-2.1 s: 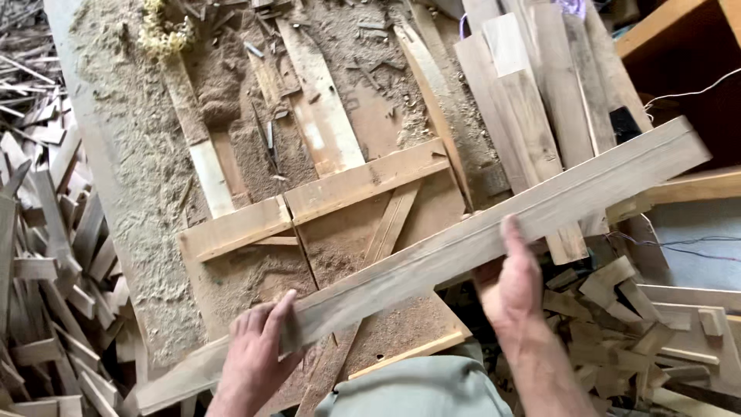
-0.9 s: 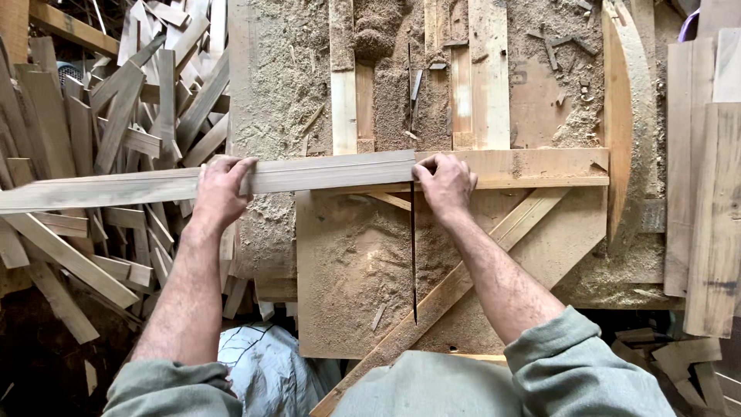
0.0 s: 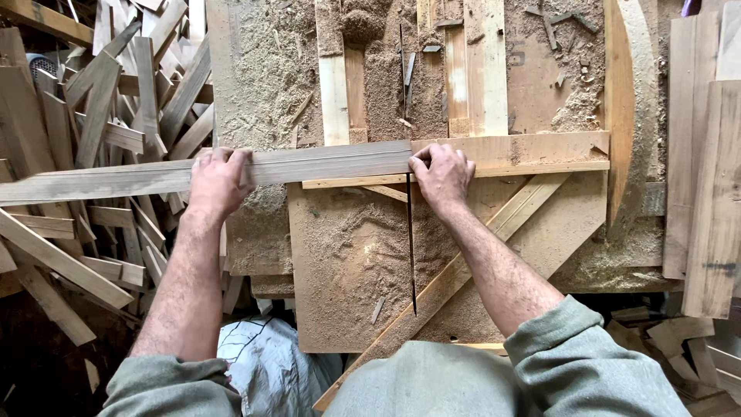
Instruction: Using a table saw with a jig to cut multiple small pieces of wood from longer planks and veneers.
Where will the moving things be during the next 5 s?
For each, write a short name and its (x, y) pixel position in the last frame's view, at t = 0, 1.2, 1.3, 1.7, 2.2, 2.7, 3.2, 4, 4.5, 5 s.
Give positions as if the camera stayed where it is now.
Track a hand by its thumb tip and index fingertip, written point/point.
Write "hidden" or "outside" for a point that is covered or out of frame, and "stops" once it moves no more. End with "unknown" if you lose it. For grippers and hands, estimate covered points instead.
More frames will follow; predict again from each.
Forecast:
long grey wooden plank: (191, 175) (212, 174) (211, 176) (203, 177) (207, 180) (199, 180) (208, 170) (207, 84) (197, 171) (197, 173)
wooden crosscut sled jig: (442, 237) (442, 237) (442, 237) (442, 237) (442, 237) (442, 237) (443, 239) (439, 152) (442, 240) (441, 239)
left hand: (253, 190)/(253, 153) (365, 197)/(375, 159) (366, 201)/(376, 161) (366, 199)/(377, 157) (366, 202)/(376, 163) (365, 204)/(376, 167) (363, 197)/(376, 157) (354, 109)/(377, 64) (364, 196)/(377, 159) (366, 194)/(376, 159)
right hand: (413, 163)/(418, 163) (403, 137)/(413, 141) (401, 141)/(409, 147) (445, 91)/(448, 99) (396, 135)/(403, 136) (531, 80)/(520, 69) (457, 178)/(461, 169) (454, 90)/(460, 82) (411, 161)/(413, 133) (410, 164)/(414, 143)

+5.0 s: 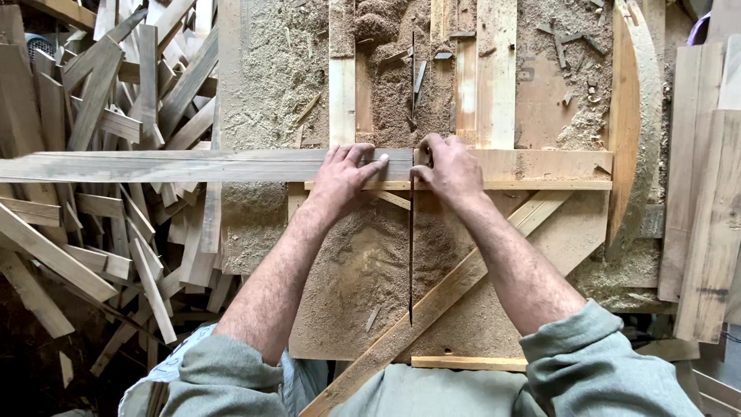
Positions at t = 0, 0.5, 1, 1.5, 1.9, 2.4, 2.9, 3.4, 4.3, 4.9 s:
long grey wooden plank: (199, 166) (244, 166) (292, 166) (286, 144) (289, 86) (248, 162) (330, 160) (339, 160) (292, 82) (325, 174)
wooden crosscut sled jig: (443, 249) (443, 249) (443, 249) (442, 225) (446, 167) (446, 244) (446, 244) (446, 244) (448, 163) (449, 256)
short rectangular wood piece: hidden hidden hidden hidden hidden (464, 158) (376, 318) stops
short rectangular wood piece: hidden hidden hidden hidden hidden hidden hidden hidden (459, 78) (416, 279)
left hand: (370, 199)/(383, 164) (423, 192)/(426, 158) (475, 178)/(480, 166) (356, 181)/(368, 142) (362, 125)/(375, 81) (363, 192)/(372, 160) (457, 185)/(462, 162) (434, 196)/(437, 164) (363, 119)/(373, 83) (403, 194)/(410, 177)
right hand: (417, 171)/(422, 150) (723, 19)/(719, 6) (483, 199)/(489, 132) (467, 168)/(461, 132) (472, 108)/(463, 68) (478, 161)/(480, 153) (489, 279)/(488, 266) (465, 184)/(460, 144) (467, 109)/(461, 69) (453, 269)/(451, 258)

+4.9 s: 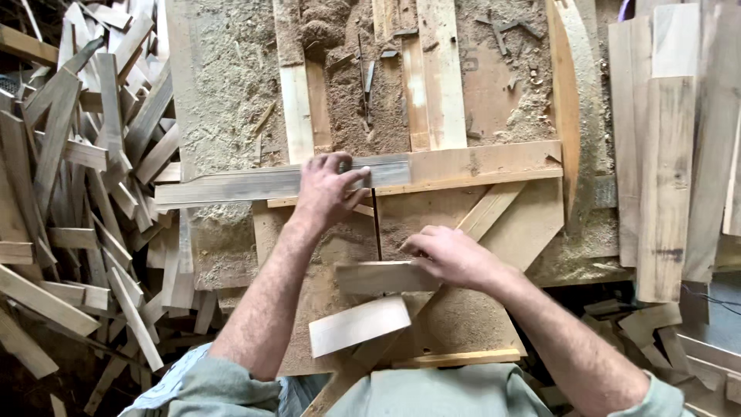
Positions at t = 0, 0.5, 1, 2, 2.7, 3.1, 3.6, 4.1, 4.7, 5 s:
long grey wooden plank: (282, 182) (338, 178) (338, 144) (292, 171) (389, 158) (378, 159) (336, 85) (337, 159) hidden hidden
wooden crosscut sled jig: (412, 249) (412, 249) (405, 214) (410, 236) (410, 236) (410, 236) (407, 163) (406, 230) stops
short rectangular wood piece: (388, 277) (387, 267) (387, 267) (387, 267) (387, 267) (387, 267) (387, 267) (387, 267) (387, 267) (352, 290)
short rectangular wood piece: hidden hidden hidden (414, 162) (379, 294) (379, 294) (379, 294) (379, 294) (379, 294) (355, 277)
short rectangular wood piece: hidden hidden hidden hidden hidden hidden (403, 76) (414, 154) (468, 216) (364, 270)
left hand: (363, 194)/(368, 177) (416, 189)/(419, 175) (316, 177)/(320, 142) (322, 194)/(325, 167) (419, 175)/(418, 162) (340, 198)/(331, 159) (335, 124)/(331, 87) (329, 169)/(324, 150) (272, 74)/(270, 33) (338, 338)/(342, 334)
right hand: (414, 261)/(412, 251) (422, 201)/(418, 155) (408, 154)/(402, 121) (421, 161)/(421, 153) (436, 200)/(434, 166) (419, 174)/(415, 139) (422, 102)/(414, 64) (433, 152)/(430, 142) (474, 229)/(477, 210) (379, 292)/(373, 258)

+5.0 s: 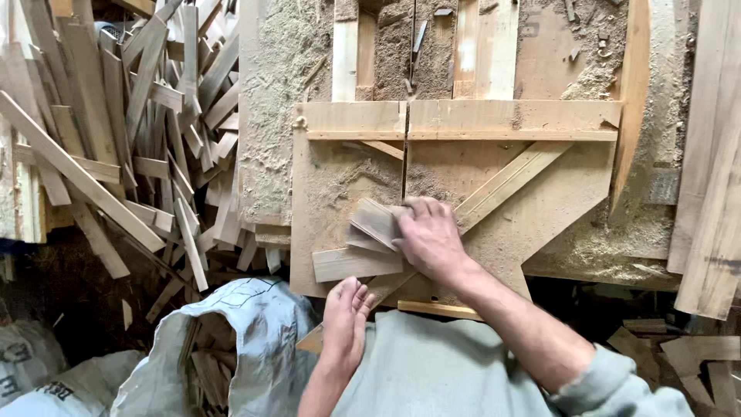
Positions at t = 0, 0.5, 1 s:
short rectangular wood piece: (355, 264) (345, 241) (260, 336)
short rectangular wood piece: (373, 241) (393, 242) (276, 327)
short rectangular wood piece: (377, 229) (398, 237) (286, 317)
short rectangular wood piece: (384, 219) (393, 243) (262, 336)
left hand: (349, 275)/(354, 274) (334, 251)/(339, 252) (253, 345)/(270, 329)
right hand: (396, 242)/(395, 208) (378, 261)/(391, 229) (261, 395)/(267, 331)

